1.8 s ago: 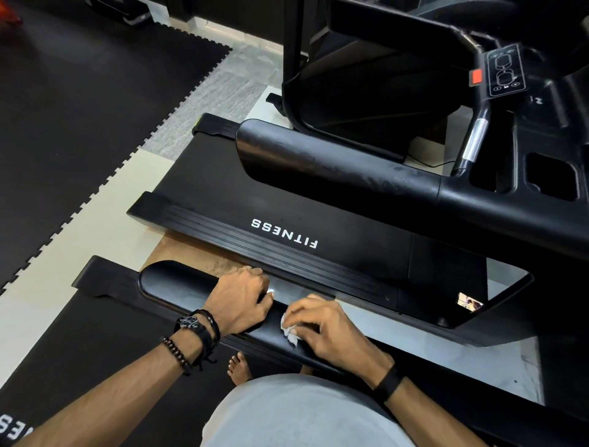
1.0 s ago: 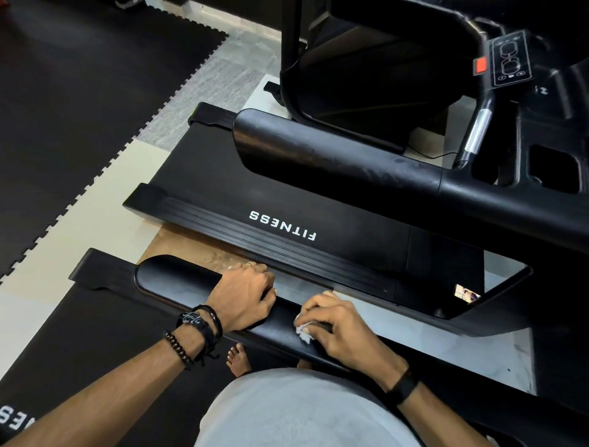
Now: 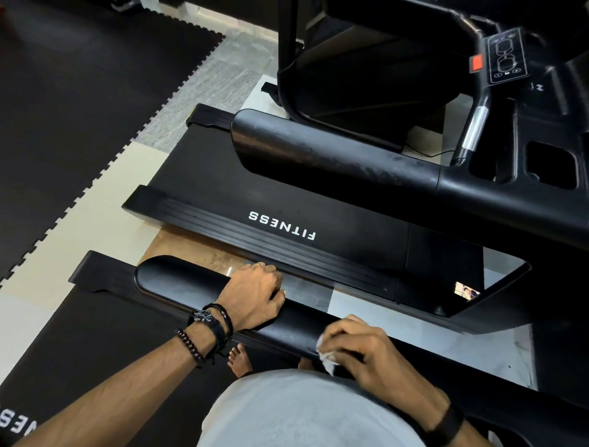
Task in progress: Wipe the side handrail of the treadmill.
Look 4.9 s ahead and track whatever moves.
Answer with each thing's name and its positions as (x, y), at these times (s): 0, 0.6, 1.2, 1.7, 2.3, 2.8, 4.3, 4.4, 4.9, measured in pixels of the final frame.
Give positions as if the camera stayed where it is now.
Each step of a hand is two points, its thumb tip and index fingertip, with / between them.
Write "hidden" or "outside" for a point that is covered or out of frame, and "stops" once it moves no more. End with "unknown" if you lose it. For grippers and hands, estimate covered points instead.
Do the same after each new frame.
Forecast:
crumpled white wipe: (326, 357) (349, 318) (329, 309) (327, 309) (351, 319) (369, 325) (379, 328) (370, 326) (385, 356)
left hand: (285, 286)/(274, 290) (287, 284)/(276, 287) (290, 284)/(281, 287) (291, 285)/(283, 288) (299, 288)/(290, 293) (303, 289)/(295, 295) (325, 300)/(314, 305) stops
right hand: (334, 349)/(327, 349) (345, 313)/(336, 316) (334, 307)/(321, 312) (335, 308)/(324, 311) (353, 319)/(345, 320) (370, 324)/(360, 325) (378, 332)/(372, 334) (377, 332)/(371, 333) (388, 354)/(382, 354)

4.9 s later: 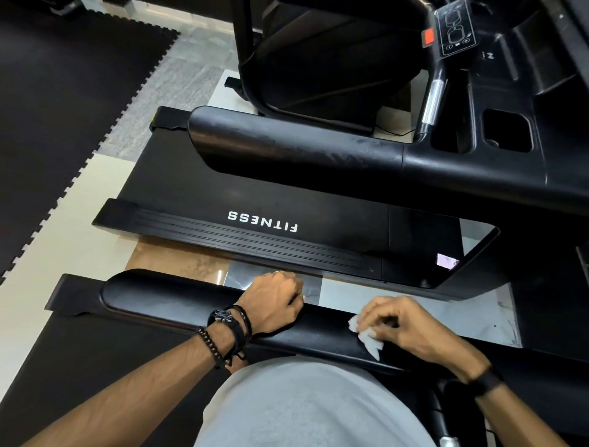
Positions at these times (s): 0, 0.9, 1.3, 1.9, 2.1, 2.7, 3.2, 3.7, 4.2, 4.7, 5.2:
crumpled white wipe: (366, 337) (344, 354) (341, 333) (329, 359) (372, 350) (237, 324) (164, 309) (132, 307) (132, 304) (124, 295) (123, 321)
left hand: (302, 291)/(293, 298) (302, 292)/(294, 299) (302, 294)/(293, 298) (288, 298)/(279, 299) (268, 295)/(261, 294) (154, 335)/(166, 308) (122, 328)/(140, 300) (104, 317)/(119, 303) (114, 297)/(105, 296) (115, 292)/(110, 282) (135, 302)/(137, 298)
right hand: (370, 334)/(363, 335) (362, 354)/(351, 356) (357, 339)/(341, 341) (350, 362)/(331, 351) (381, 354)/(360, 342) (245, 318)/(231, 314) (170, 305)/(164, 296) (143, 304)/(128, 295) (140, 301)/(130, 299) (126, 299)/(133, 289) (123, 320)/(134, 314)

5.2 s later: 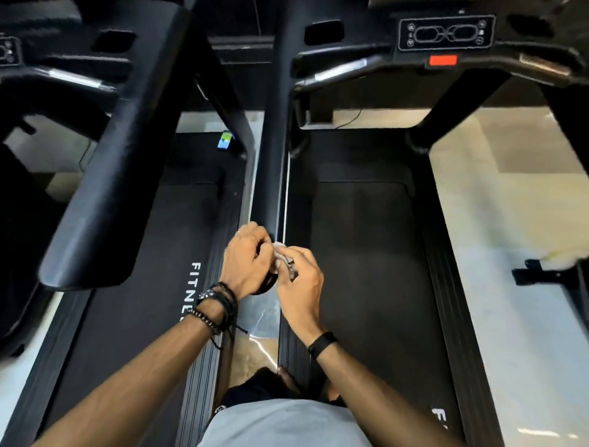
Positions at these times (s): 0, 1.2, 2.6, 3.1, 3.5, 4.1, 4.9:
crumpled white wipe: (283, 259) (259, 298) (275, 290) (281, 278) (286, 263) (287, 269) (287, 250)
left hand: (266, 242)/(264, 250) (282, 228)/(272, 238) (277, 228)/(272, 212) (275, 227)/(271, 213) (276, 226)/(271, 213) (277, 227)/(271, 213) (275, 227)/(269, 208)
right hand: (283, 261)/(276, 248) (244, 305)/(254, 294) (271, 296)/(277, 282) (281, 289)/(285, 275) (286, 277)/(287, 261) (286, 273)/(285, 261) (291, 260)/(287, 247)

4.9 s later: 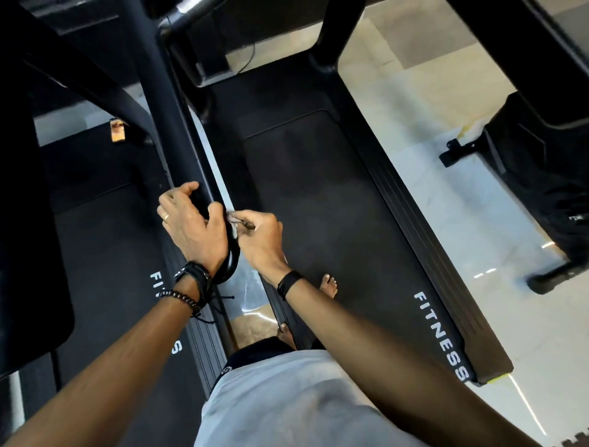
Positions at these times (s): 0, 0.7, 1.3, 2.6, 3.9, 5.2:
crumpled white wipe: (236, 223) (228, 226) (236, 223) (230, 217) (218, 197) (216, 178)
left hand: (210, 205)/(194, 187) (208, 208)/(191, 177) (210, 209)/(193, 178) (191, 175)/(183, 151) (189, 138)/(178, 120) (191, 134)/(173, 112)
right hand: (244, 231)/(234, 220) (230, 226)/(225, 219) (235, 223)/(232, 220) (229, 212)/(225, 210) (226, 198)/(218, 189) (217, 180)/(213, 176)

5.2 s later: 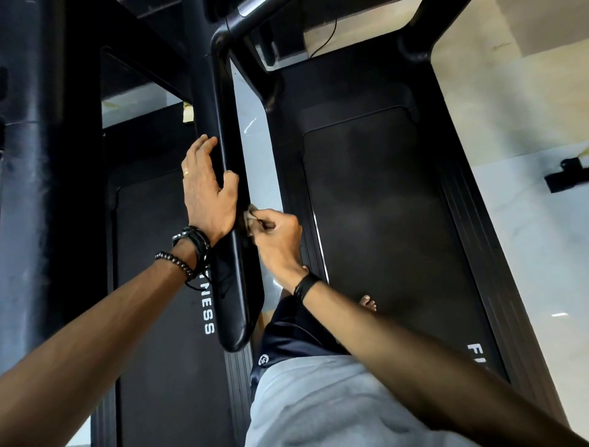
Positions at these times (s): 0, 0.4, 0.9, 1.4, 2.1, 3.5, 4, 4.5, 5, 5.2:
crumpled white wipe: (250, 218) (252, 214) (242, 205) (243, 185) (242, 184) (240, 194) (233, 182) (240, 161) (251, 173) (231, 156)
left hand: (227, 171)/(213, 140) (229, 171)/(216, 142) (225, 168)/(215, 144) (222, 157)/(213, 140) (223, 153)/(212, 140) (226, 136)/(209, 128) (225, 133)/(211, 127) (225, 128)/(209, 131) (225, 123)/(211, 128) (225, 122)/(211, 125)
right hand: (250, 220)/(247, 216) (251, 215)/(247, 214) (243, 208)/(240, 207) (247, 194)/(243, 194) (246, 191)/(241, 190) (245, 196)/(242, 199) (242, 178)/(238, 176) (247, 167)/(240, 165) (252, 175)/(251, 173) (239, 157)/(236, 152)

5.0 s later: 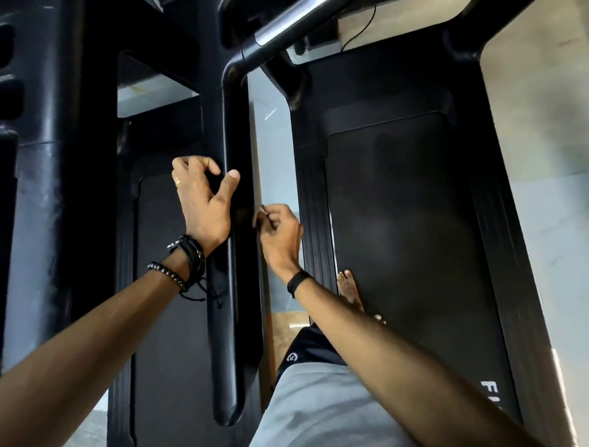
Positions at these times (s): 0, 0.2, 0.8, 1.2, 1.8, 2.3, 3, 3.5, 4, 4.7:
crumpled white wipe: (260, 216) (237, 206) (256, 190) (258, 185) (249, 204) (244, 184) (259, 190) (260, 184) (258, 164) (255, 142)
left hand: (233, 171)/(218, 173) (233, 169)/(218, 168) (231, 165)/(217, 161) (231, 151)/(213, 140) (231, 157)/(213, 117) (229, 152)/(212, 116) (231, 122)/(212, 106) stops
right hand: (261, 218)/(260, 216) (247, 206)/(243, 202) (259, 202)/(254, 195) (259, 197)/(255, 192) (252, 203)/(248, 198) (246, 188)/(243, 185) (263, 196)/(257, 194) (263, 188)/(256, 188) (258, 176)/(248, 174) (255, 145)/(251, 141)

